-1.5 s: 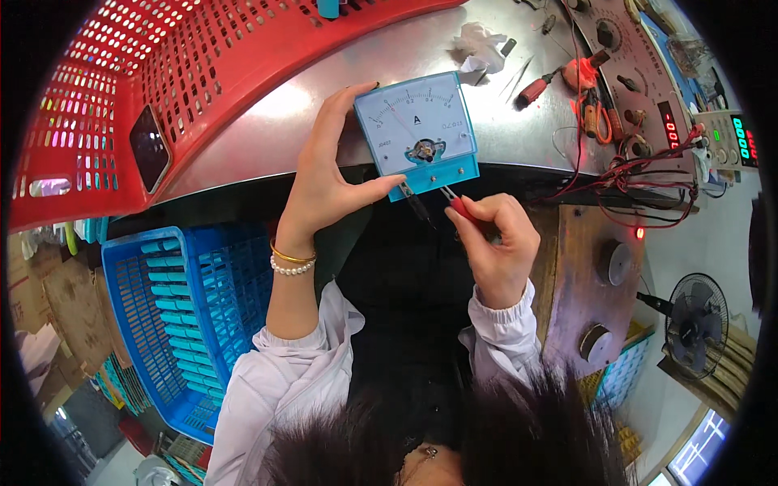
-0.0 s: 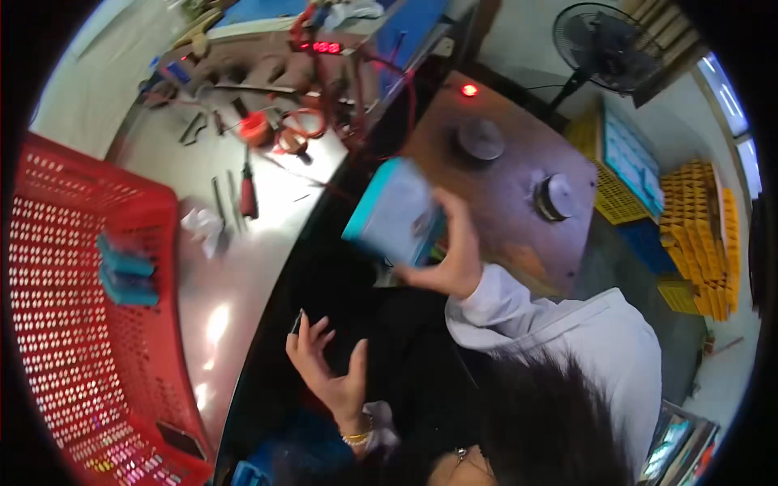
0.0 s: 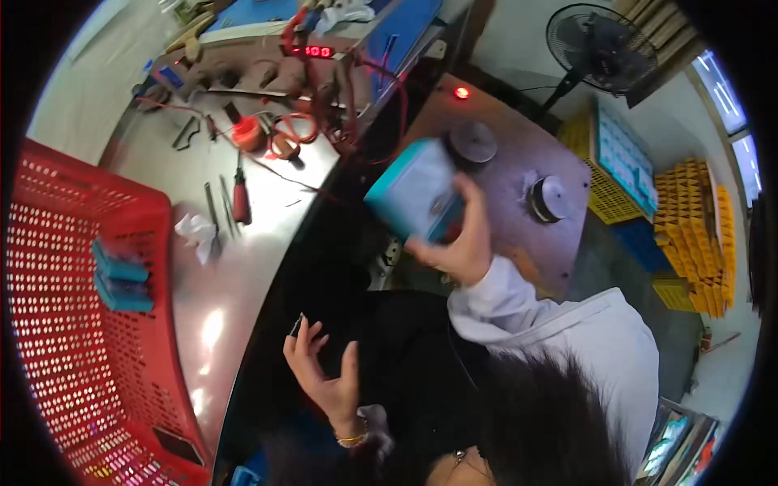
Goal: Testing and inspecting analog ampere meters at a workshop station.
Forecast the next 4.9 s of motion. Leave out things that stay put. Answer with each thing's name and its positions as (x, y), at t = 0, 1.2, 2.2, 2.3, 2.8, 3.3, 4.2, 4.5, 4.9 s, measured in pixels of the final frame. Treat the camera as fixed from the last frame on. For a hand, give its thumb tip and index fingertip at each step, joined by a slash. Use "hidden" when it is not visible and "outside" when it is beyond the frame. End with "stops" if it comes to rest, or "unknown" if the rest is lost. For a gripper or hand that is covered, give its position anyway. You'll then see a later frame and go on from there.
teal analog ammeter: (417, 192) (350, 246) (246, 310) (245, 308) (444, 171) (474, 114) (233, 305) (239, 311) (237, 314)
red alligator clip lead: hidden (398, 257) (288, 329) (292, 325) hidden hidden (276, 318) (287, 324) (288, 329)
black alligator clip lead: hidden hidden (284, 344) (283, 342) hidden hidden hidden (272, 345) (268, 350)
left hand: (349, 343)/(297, 321) (369, 287)/(293, 268) (270, 327)/(201, 313) (270, 325)/(206, 312) (334, 317)/(288, 296) (311, 308)/(292, 293) (260, 320)/(190, 319) (261, 330)/(194, 314) (261, 335)/(193, 313)
right hand: (408, 245)/(449, 183) (356, 292)/(353, 213) (304, 329)/(284, 275) (300, 334)/(278, 276) (424, 212)/(478, 163) (454, 134)/(505, 123) (273, 330)/(242, 265) (294, 333)/(280, 276) (294, 340)/(282, 278)

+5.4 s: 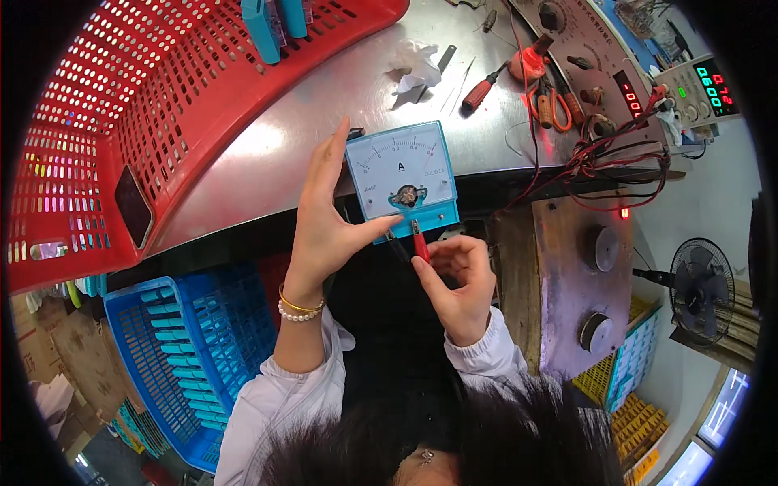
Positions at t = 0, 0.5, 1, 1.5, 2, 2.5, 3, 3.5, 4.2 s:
teal analog ammeter: (402, 179) (387, 190) (386, 186) (388, 189) (364, 199) (127, 394) (202, 441) hidden hidden
red alligator clip lead: (421, 244) (453, 257) (421, 293) (426, 289) (414, 303) (395, 255) (380, 262) (368, 294) (399, 302)
black alligator clip lead: (397, 249) (383, 260) (401, 276) (407, 281) (392, 291) (382, 248) (367, 257) (352, 288) (385, 295)
left hand: (397, 221)/(347, 118) (379, 229)/(335, 138) (384, 224)/(343, 144) (386, 225)/(347, 147) (360, 233)/(317, 159) (130, 414)/(118, 409) (186, 440)/(190, 453) (182, 416)/(188, 420) (236, 8)/outside
right hand: (414, 263)/(440, 241) (433, 266)/(441, 258) (402, 284)/(409, 275) (406, 287)/(413, 276) (389, 300)/(397, 290) (381, 266)/(396, 259) (375, 274)/(383, 262) (359, 296)/(364, 284) (389, 303)/(399, 296)

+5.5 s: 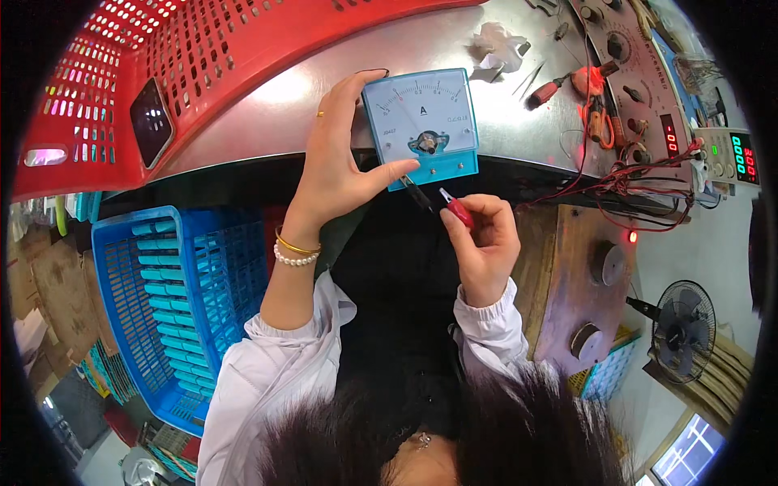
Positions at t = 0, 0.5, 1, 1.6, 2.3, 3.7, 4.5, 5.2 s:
teal analog ammeter: (422, 126) (415, 128) (426, 130) (424, 127) (488, 189) (609, 334) (614, 327) (624, 262)
red alligator clip lead: (458, 211) (431, 192) (447, 191) (446, 188) hidden hidden hidden hidden
left hand: (412, 169)/(375, 82) (406, 168)/(375, 81) (420, 168)/(390, 86) (416, 165)/(387, 82) (485, 245)/(490, 161) (545, 287)/(554, 260) (530, 268)/(546, 239) (390, 192)/(403, 150)
right hand: (435, 217)/(457, 204) (425, 198)/(443, 200) (448, 197)/(463, 203) (439, 194)/(455, 196) (457, 242)/(545, 196) (597, 334)/(613, 356) (603, 324)/(622, 344) (608, 248)/(625, 276)

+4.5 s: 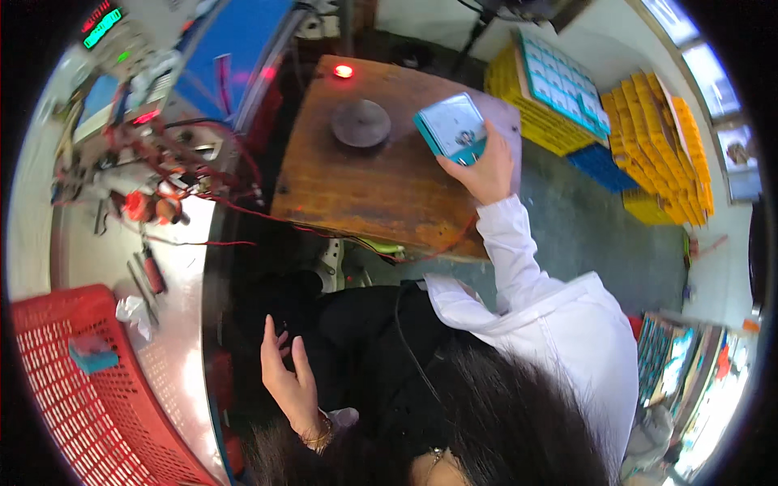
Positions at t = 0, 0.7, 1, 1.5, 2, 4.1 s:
teal analog ammeter: (452, 130) (326, 147) (169, 386) (174, 407) (175, 399) hidden
red alligator clip lead: hidden hidden hidden (210, 401) (214, 391) (252, 393)
black alligator clip lead: hidden hidden hidden (207, 423) (208, 415) (251, 396)
left hand: (292, 340)/(265, 316) (231, 434)/(205, 430) (216, 447)/(173, 450) (196, 409)/(150, 418) (197, 402)/(152, 409) outside
right hand: (438, 158)/(483, 117) (307, 174)/(351, 142) (205, 407)/(161, 371) (220, 405)/(183, 370) (221, 398)/(209, 383) (252, 396)/(247, 390)

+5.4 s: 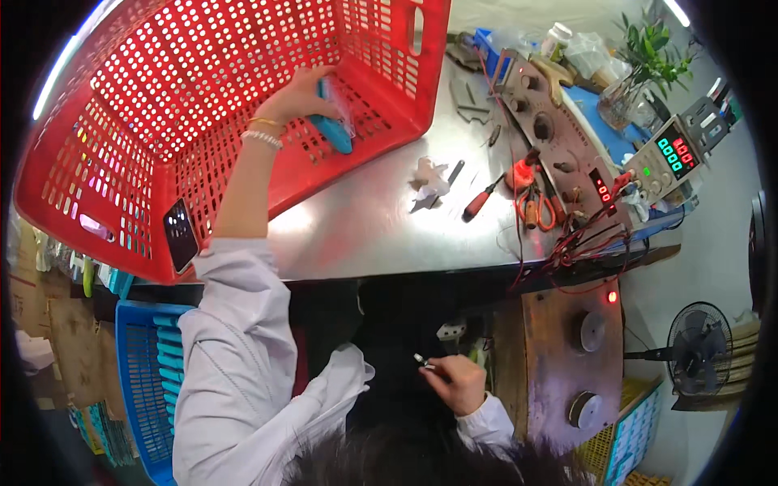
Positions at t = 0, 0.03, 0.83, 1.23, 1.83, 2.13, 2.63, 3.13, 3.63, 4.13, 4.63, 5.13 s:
teal analog ammeter: (332, 117) (331, 122) (372, 252) (373, 252) (376, 253) (378, 252) (379, 249) (387, 262) (599, 395) (616, 405) (611, 403) (607, 392)
red alligator clip lead: (435, 369) (439, 366) (389, 315) (397, 302) (395, 295) (396, 294) (394, 291) (416, 309) hidden hidden hidden hidden
black alligator clip lead: (424, 362) (428, 360) (370, 305) (365, 303) (372, 301) (374, 299) (374, 299) hidden hidden hidden hidden hidden
left hand: (343, 112)/(337, 74) (338, 121)/(332, 80) (360, 286)/(332, 226) (358, 285)/(330, 226) (365, 284)/(337, 224) (366, 282)/(338, 223) (367, 281)/(341, 222) (386, 299)/(355, 236) (462, 360)/(478, 336) (521, 393)/(539, 374) (511, 401)/(535, 381) (488, 380)/(514, 357)
right hand: (420, 370)/(429, 363) (426, 367)/(435, 361) (370, 313)/(381, 307) (388, 305)/(399, 305) (388, 300)/(399, 296) (388, 300)/(399, 294) (393, 295)/(407, 300) (393, 320)/(438, 273) (579, 395)/(610, 408) (606, 409)/(627, 425) (599, 407)/(624, 422) (594, 394)/(620, 404)

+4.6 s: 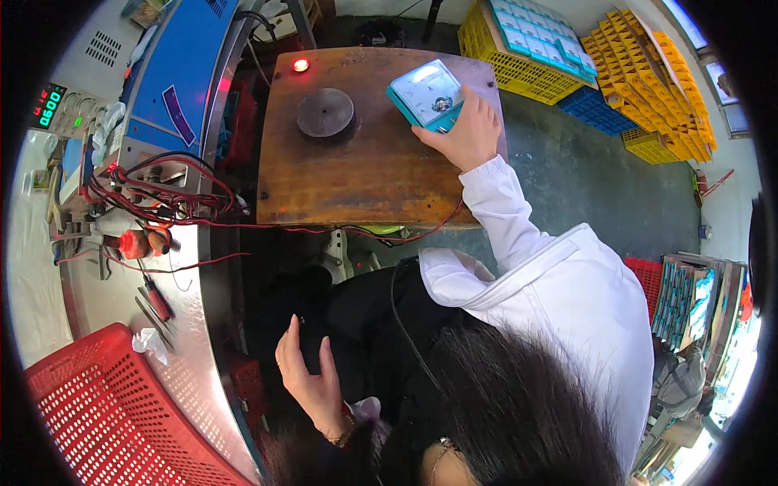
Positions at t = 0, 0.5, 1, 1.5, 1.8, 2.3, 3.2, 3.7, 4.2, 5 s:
teal analog ammeter: (428, 97) (390, 114) (221, 315) (184, 433) (186, 436) (186, 433) (344, 166) (407, 95) (423, 87) (399, 90)
left hand: (321, 341)/(293, 318) (290, 369)/(259, 349) (242, 419)/(200, 425) (206, 437)/(168, 454) (207, 440)/(172, 455) (207, 438)/(168, 448) (281, 391)/(230, 376) (280, 340)/(243, 318) (303, 320)/(264, 296) (284, 335)/(246, 312)
right hand: (417, 131)/(465, 86) (382, 150)/(419, 101) (252, 351)/(227, 292) (218, 432)/(178, 405) (217, 431)/(180, 411) (220, 430)/(184, 411) (345, 218)/(378, 145) (397, 127)/(449, 82) (411, 120)/(462, 76) (395, 126)/(439, 74)

